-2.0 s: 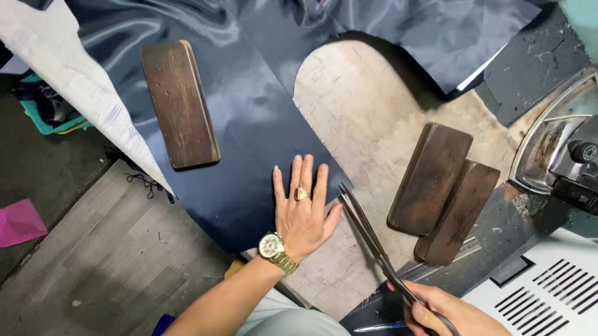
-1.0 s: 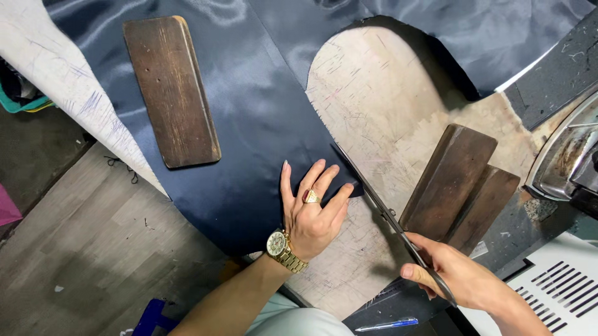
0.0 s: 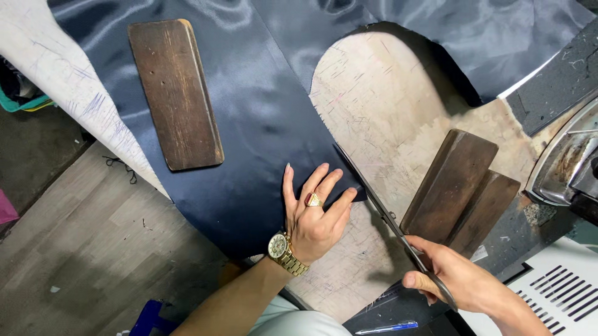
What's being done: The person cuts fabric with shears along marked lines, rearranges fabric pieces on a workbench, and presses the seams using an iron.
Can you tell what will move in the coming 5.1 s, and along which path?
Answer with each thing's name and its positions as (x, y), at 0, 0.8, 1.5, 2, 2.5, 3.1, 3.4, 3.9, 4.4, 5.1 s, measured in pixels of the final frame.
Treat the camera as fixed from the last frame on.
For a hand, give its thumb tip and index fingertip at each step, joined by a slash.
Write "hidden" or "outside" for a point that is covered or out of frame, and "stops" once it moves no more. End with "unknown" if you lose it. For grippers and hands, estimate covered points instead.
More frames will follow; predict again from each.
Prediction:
large tailor's shears: (394, 225) (383, 212) (374, 205) (369, 200) (366, 203) (360, 212) (356, 214) (352, 207) (316, 227) (301, 202)
navy jacket piece with satin lining: (263, 93) (262, 98) (261, 101) (260, 103) (261, 107) (260, 105) (261, 105) (255, 81) outside outside
left hand: (349, 197)/(355, 192) (345, 198)/(353, 193) (341, 199)/(349, 195) (333, 200)/(343, 194) (325, 197)/(340, 196) (320, 199)/(337, 197) (320, 200)/(335, 198) (278, 187)/(301, 181) (310, 119)/(301, 74) (292, 114)/(302, 94)
right hand: (403, 280)/(390, 249) (380, 265)/(384, 250) (367, 255)/(373, 242) (361, 251)/(362, 232) (354, 250)/(356, 229) (340, 246)/(348, 233) (337, 250)/(343, 234) (357, 254)/(365, 264) (305, 274)/(290, 271) (277, 246)/(280, 243)

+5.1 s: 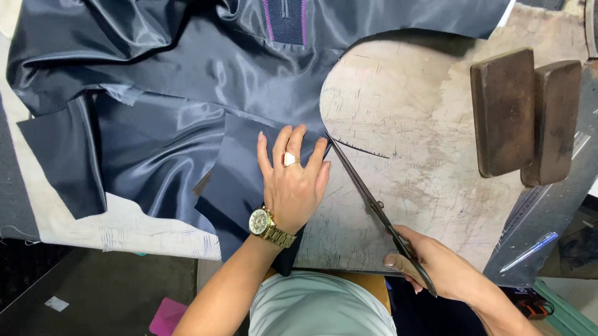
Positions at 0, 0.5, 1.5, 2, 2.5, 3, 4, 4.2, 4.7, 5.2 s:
large tailor's shears: (378, 211) (373, 207) (367, 213) (360, 212) (351, 209) (345, 210) (329, 206) (326, 208) (447, 242) (504, 272)
navy jacket piece with satin lining: (234, 93) (234, 99) (236, 98) (236, 98) (237, 98) (237, 99) (228, 106) (227, 105) (221, 100) (235, 90)
left hand: (326, 160)/(323, 143) (327, 161)/(323, 142) (324, 161)/(321, 144) (324, 161)/(319, 145) (322, 162)/(318, 144) (314, 158)/(316, 145) (311, 159)/(315, 145) (311, 159)/(314, 146) (374, 231)/(367, 198) (308, 177)/(279, 140)
right hand: (384, 259)/(385, 252) (377, 252)/(379, 246) (367, 255)/(367, 254) (357, 254)/(360, 256) (341, 249)/(347, 254) (332, 250)/(337, 251) (310, 242)/(319, 236) (308, 245)/(311, 242) (414, 281)/(410, 267) (468, 301)/(463, 287)

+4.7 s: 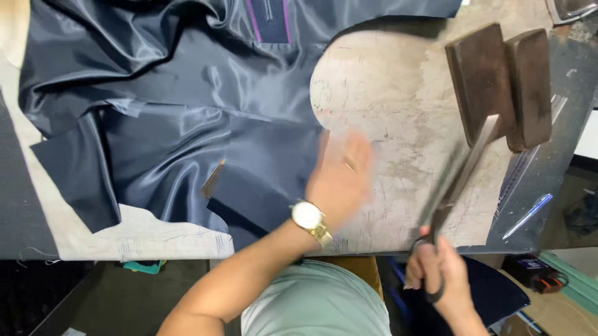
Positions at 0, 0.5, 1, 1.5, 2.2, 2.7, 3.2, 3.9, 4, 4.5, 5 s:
large tailor's shears: (448, 207) (508, 231) (474, 197) (362, 220) (355, 207) (362, 204) (405, 205) (479, 205) (483, 203) (494, 187) (546, 151)
navy jacket piece with satin lining: (220, 98) (232, 87) (238, 88) (218, 82) (219, 88) (222, 88) (224, 86) (256, 99) (249, 98) (249, 118) (247, 87)
rectangular brown fabric weight: (213, 180) (213, 180) (213, 180) (213, 180) (213, 180) (213, 180) (213, 180) (213, 180) (213, 180) (213, 180) (271, 220)
left hand: (377, 204)/(366, 173) (309, 161)/(278, 128) (342, 148)/(323, 129) (277, 146)/(281, 137) (281, 147)/(288, 139) (283, 145)/(288, 137) (305, 163)/(297, 141) (426, 284)/(414, 277) (377, 234)/(378, 230) (402, 247)/(401, 213) (290, 209)/(246, 197)
right hand: (421, 249)/(416, 237) (475, 262)/(470, 251) (449, 235)/(440, 221) (383, 242)/(356, 250) (378, 227)/(364, 245) (382, 222)/(375, 240) (426, 234)/(392, 232) (461, 231)/(458, 217) (466, 227)/(473, 212) (464, 213)/(479, 183) (483, 173)/(515, 158)

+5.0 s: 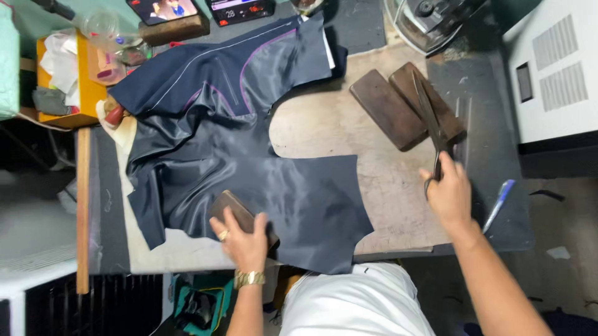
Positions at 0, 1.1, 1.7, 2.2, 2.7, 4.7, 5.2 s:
large tailor's shears: (437, 138) (368, 133) (407, 177) stops
navy jacket piece with satin lining: (238, 145) (238, 145) (248, 141) (218, 163) (231, 166) (244, 132) (259, 134)
rectangular brown fabric weight: (241, 220) (100, 221) (99, 213) stops
left hand: (263, 219)/(228, 209) (117, 232)/(94, 222) (155, 121)/(143, 95) outside outside (113, 123)/(93, 104) (206, 243)/(203, 236)
right hand: (420, 172)/(440, 154) (388, 153)/(377, 145) (338, 99)/(341, 88) (304, 102)/(316, 83) (398, 126)/(412, 112) unknown

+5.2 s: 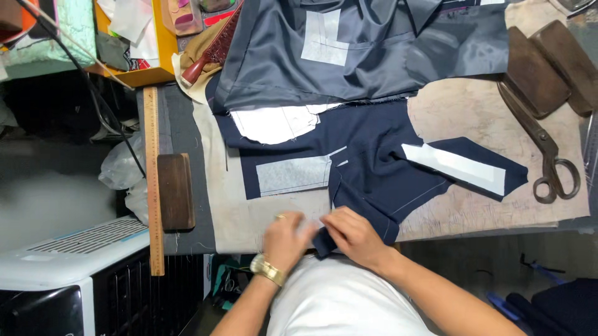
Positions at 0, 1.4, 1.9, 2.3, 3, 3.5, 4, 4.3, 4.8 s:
navy jacket piece with satin lining: (350, 103) (353, 116) (357, 124) (365, 127) (361, 120) (353, 129) (355, 122) stops
left hand: (309, 222)/(302, 215) (255, 210)/(249, 210) (233, 210)/(229, 210) (231, 203)/(224, 203) (265, 212)/(253, 197) (207, 174)/(215, 181) (236, 124)/(217, 125) (218, 110)/(212, 101) (208, 158)/(211, 163)
right hand: (325, 223)/(319, 217) (417, 163)/(419, 165) (455, 180)/(469, 176) (441, 167)/(464, 154) (429, 152)/(449, 135) (434, 152)/(449, 134) (381, 168)/(393, 156) stops

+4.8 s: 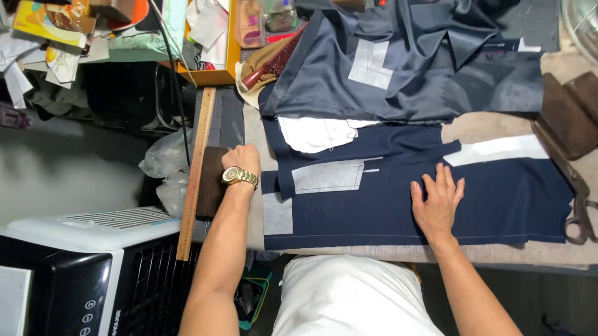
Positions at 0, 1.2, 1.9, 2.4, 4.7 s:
left hand: (250, 152)/(251, 158) (285, 188)/(274, 170) (273, 176)/(266, 166) (272, 179)/(264, 167) (314, 173)/(317, 167)
right hand: (413, 183)/(424, 177) (429, 183)/(445, 172) stops

